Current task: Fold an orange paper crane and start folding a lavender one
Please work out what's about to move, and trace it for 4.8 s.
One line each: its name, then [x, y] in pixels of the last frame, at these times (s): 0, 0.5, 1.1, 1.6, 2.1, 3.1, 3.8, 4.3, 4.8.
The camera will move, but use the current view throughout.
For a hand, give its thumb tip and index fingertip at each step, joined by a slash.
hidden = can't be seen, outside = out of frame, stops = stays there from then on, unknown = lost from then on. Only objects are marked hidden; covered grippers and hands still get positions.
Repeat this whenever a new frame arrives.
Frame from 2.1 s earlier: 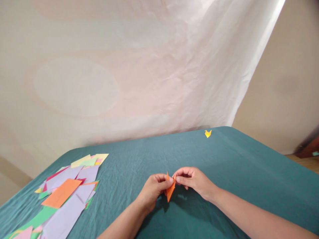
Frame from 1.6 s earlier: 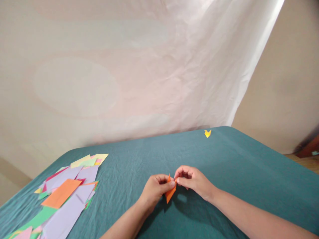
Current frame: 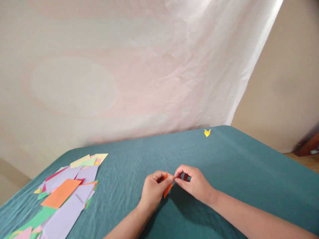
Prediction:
orange paper crane: [167, 187] [167, 186] [167, 186] [167, 185] [166, 184] [164, 170] stops
left hand: [175, 176]/[173, 182] [174, 175]/[173, 182] [174, 176]/[172, 180] [172, 175]/[171, 179] [171, 174]/[170, 179] [168, 162]/[168, 165] stops
right hand: [176, 179]/[176, 179] [176, 179]/[175, 178] [176, 179]/[176, 180] [176, 179]/[174, 178] [176, 177]/[175, 180] [171, 161]/[168, 158] [170, 162]/[167, 163] stops

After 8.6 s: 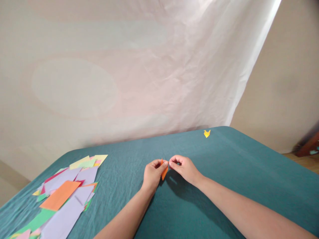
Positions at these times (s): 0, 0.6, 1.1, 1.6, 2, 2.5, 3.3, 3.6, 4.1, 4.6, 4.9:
orange paper crane: [164, 171] [163, 171] [164, 171] [164, 171] [164, 170] [166, 170] [163, 164] [163, 166] [164, 165] stops
left hand: [168, 162]/[168, 164] [169, 163]/[168, 166] [169, 163]/[168, 164] [169, 163]/[169, 165] [169, 163]/[168, 165] [170, 165]/[167, 159] [164, 161]/[161, 164] [163, 163]/[162, 164] [162, 164]/[163, 163] [162, 164]/[163, 160] [162, 164]/[163, 160]
right hand: [170, 163]/[170, 166] [171, 165]/[171, 167] [171, 163]/[170, 166] [171, 163]/[171, 167] [171, 163]/[170, 166] [171, 162]/[171, 165] [167, 162]/[167, 161] [166, 163]/[165, 165] [166, 162]/[166, 164] [167, 164]/[164, 161] [167, 163]/[165, 160]

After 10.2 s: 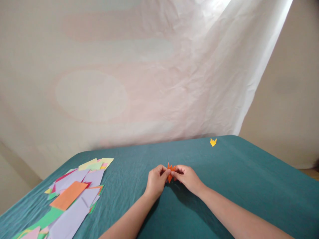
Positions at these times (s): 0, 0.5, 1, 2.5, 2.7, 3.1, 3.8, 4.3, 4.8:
orange paper crane: [170, 173] [171, 172] [171, 171] [174, 167] [172, 168] [172, 173] [171, 171] [170, 168] [171, 167]
left hand: [170, 170]/[169, 175] [171, 171]/[170, 175] [170, 172]/[169, 174] [172, 171]/[172, 169] [175, 173]/[176, 170] [172, 171]/[171, 175] [169, 171]/[171, 169] stops
right hand: [170, 172]/[173, 176] [172, 171]/[175, 175] [172, 171]/[174, 174] [176, 171]/[177, 174] [174, 174]/[174, 174] [174, 170]/[174, 174] [175, 169]/[173, 169] stops

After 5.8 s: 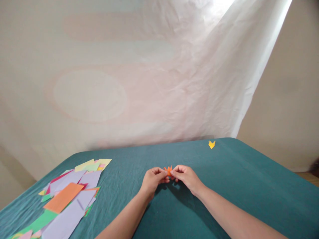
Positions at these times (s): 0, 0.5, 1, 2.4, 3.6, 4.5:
left hand: [169, 172]/[167, 175] [169, 172]/[166, 175] [169, 172]/[166, 175] [170, 173]/[166, 178] [170, 175]/[167, 178] [171, 178]/[171, 183]

